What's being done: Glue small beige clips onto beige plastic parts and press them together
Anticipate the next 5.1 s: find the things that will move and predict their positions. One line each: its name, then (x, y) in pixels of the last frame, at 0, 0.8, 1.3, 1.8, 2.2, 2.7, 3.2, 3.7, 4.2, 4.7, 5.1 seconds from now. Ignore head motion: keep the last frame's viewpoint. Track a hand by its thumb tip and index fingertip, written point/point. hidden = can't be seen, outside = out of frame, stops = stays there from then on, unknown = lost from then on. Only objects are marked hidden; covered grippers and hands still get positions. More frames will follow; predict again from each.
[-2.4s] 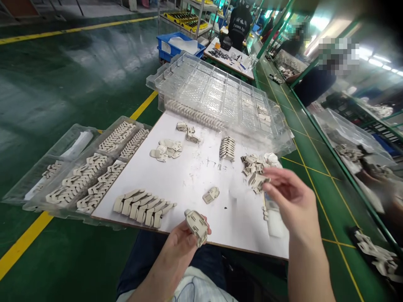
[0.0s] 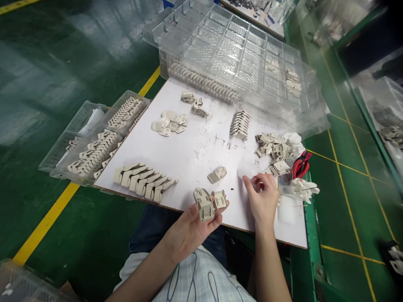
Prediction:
large beige plastic seat-back part: (204, 205) (202, 201) (205, 203) (205, 203) (204, 202) (204, 202) (202, 199) (212, 206) (218, 229) (198, 200) (203, 201)
small beige slotted clip: (219, 200) (217, 197) (220, 200) (221, 200) (220, 199) (219, 199) (218, 197) (229, 202) (233, 217) (244, 209) (229, 209)
translucent glue bottle: (245, 174) (261, 193) (258, 194) (256, 195) (255, 195) (260, 195) (263, 171) (248, 176) stops
left hand: (198, 202)/(213, 198) (198, 197)/(216, 196) (202, 199)/(217, 197) (208, 203)/(222, 201) (201, 198)/(220, 198) (199, 198)/(216, 199) (198, 195)/(212, 194) (207, 204)/(218, 202) (218, 244)/(229, 234) (204, 212)/(205, 197) (207, 207)/(206, 191)
right hand: (246, 178)/(254, 180) (261, 183)/(269, 204) (258, 181)/(265, 206) (252, 182)/(262, 208) (250, 182)/(260, 209) (256, 181)/(263, 205) (268, 174)/(259, 179) (264, 197)/(259, 197) (242, 212)/(231, 216) (248, 218)/(238, 196) (226, 220)/(230, 198)

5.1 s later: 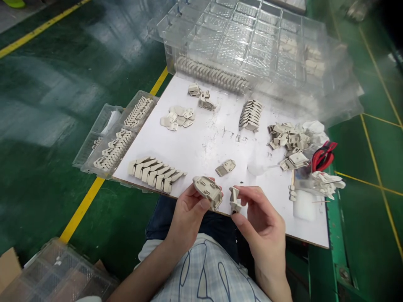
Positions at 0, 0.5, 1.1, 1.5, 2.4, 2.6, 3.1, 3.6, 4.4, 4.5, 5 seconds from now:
large beige plastic seat-back part: (208, 191) (209, 193) (211, 193) (211, 193) (219, 187) (220, 188) (224, 194) (224, 202) (220, 203) (218, 203) (202, 186)
small beige slotted clip: (235, 200) (227, 201) (226, 200) (225, 198) (219, 203) (218, 205) (222, 212) (221, 220) (227, 215) (225, 216) (205, 196)
left hand: (211, 196)/(211, 182) (218, 204)/(213, 187) (219, 204)/(214, 187) (223, 204)/(215, 187) (214, 197)/(218, 200) (215, 201)/(222, 199) (216, 207)/(226, 207) (221, 215)/(224, 215) (214, 208)/(224, 189) (217, 210)/(226, 192) (200, 186)/(206, 175)
right hand: (232, 210)/(235, 189) (225, 212)/(229, 191) (224, 210)/(228, 190) (224, 209)/(226, 190) (217, 204)/(219, 191) (219, 205)/(221, 192) (221, 211)/(223, 202) (222, 220)/(230, 211) (228, 217)/(232, 200) (226, 218)/(230, 201) (255, 180)/(250, 172)

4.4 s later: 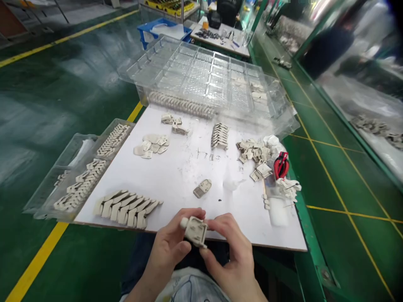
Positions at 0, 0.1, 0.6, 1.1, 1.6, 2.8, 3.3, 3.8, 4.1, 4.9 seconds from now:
large beige plastic seat-back part: (195, 231) (192, 232) (178, 214) (178, 214) (175, 215) (195, 236) (193, 231) (199, 235) (196, 235) (200, 235)
small beige slotted clip: (201, 243) (199, 244) (181, 225) (179, 226) (178, 227) (201, 251) (198, 249) (204, 252) (201, 252) (205, 251)
flat rounded beige insert: hidden hidden hidden hidden (163, 141) (210, 221) (210, 222) (214, 225) (211, 225) (216, 225)
thin metal needle applicator: hidden hidden hidden hidden hidden hidden hidden hidden (300, 189) (242, 216)
left hand: (186, 238)/(199, 214) (189, 240)/(201, 217) (173, 216)/(183, 201) (172, 223)/(187, 205) (169, 222)/(187, 205) (185, 231)/(205, 224) (186, 225)/(203, 223) (189, 230)/(207, 226) (186, 232)/(205, 226) (191, 232)/(209, 226)
right hand: (205, 244)/(205, 225) (203, 246)/(202, 227) (223, 201)/(217, 195) (153, 141)/(154, 140) (161, 140)/(158, 140) (220, 224)/(211, 229) (297, 205)/(299, 200) (293, 184)/(300, 187) (299, 183)/(302, 192) (272, 200)/(265, 213)

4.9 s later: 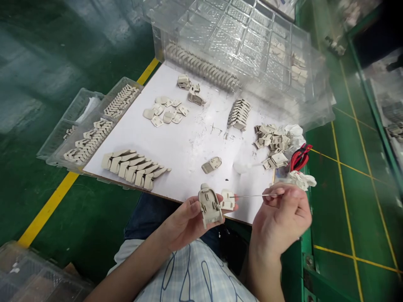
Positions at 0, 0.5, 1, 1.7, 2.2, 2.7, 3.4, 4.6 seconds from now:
large beige plastic seat-back part: (210, 206) (210, 205) (205, 202) (217, 215) (210, 220) (211, 199) (214, 200) (218, 205)
small beige slotted clip: (213, 221) (213, 221) (207, 217) (221, 231) (213, 236) (213, 212) hidden hidden
flat rounded beige insert: (227, 200) (227, 199) (224, 196) (235, 203) (227, 208) (241, 204) (220, 202) (218, 206)
thin metal needle applicator: (253, 196) (253, 200) (319, 200) hidden hidden hidden hidden hidden
left hand: (202, 201)/(218, 199) (202, 199)/(221, 198) (196, 195)/(212, 195) (209, 214)/(228, 214) (205, 221)/(223, 228) (214, 204)/(215, 190) (217, 206)/(213, 204) (214, 209)/(217, 211)
right hand: (295, 186)/(279, 198) (293, 188)/(276, 202) (373, 209)/(346, 215) (279, 192)/(271, 198) (236, 204)/(215, 206) (240, 214)/(235, 196) (217, 211)/(222, 196) (220, 209)/(220, 211)

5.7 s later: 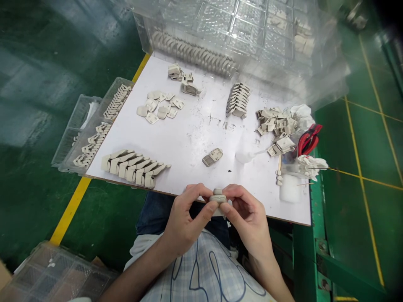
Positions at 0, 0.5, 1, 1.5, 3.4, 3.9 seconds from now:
large beige plastic seat-back part: (218, 199) (217, 200) (216, 200) (217, 201) (208, 191) (208, 191)
flat rounded beige insert: (218, 199) (217, 200) (216, 200) (217, 201) (210, 190) (210, 190)
crumpled white wiping cloth: (312, 166) (312, 166) (312, 166) (312, 166) hidden (236, 189)
left hand: (217, 200)/(216, 208) (214, 201)/(215, 209) (213, 200)/(214, 208) (214, 200)/(216, 206) (210, 190)/(208, 198) (210, 191)/(210, 198)

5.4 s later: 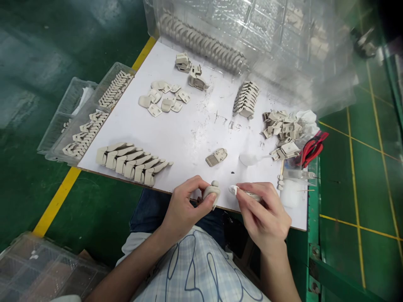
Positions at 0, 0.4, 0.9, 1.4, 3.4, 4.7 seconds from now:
large beige plastic seat-back part: (211, 193) (210, 192) (209, 193) (210, 194) (210, 198) (164, 174)
crumpled white wiping cloth: (244, 194) (236, 195) (233, 193) (231, 195) (310, 173) (310, 173)
left hand: (214, 193)/(210, 200) (213, 192)/(210, 200) (212, 192)/(210, 200) (213, 192)/(210, 199) (215, 200)/(208, 199) (134, 224)/(145, 222)
right hand: (240, 196)/(229, 189) (233, 198)/(222, 193) (229, 198)/(219, 194) (229, 198)/(219, 194) unknown

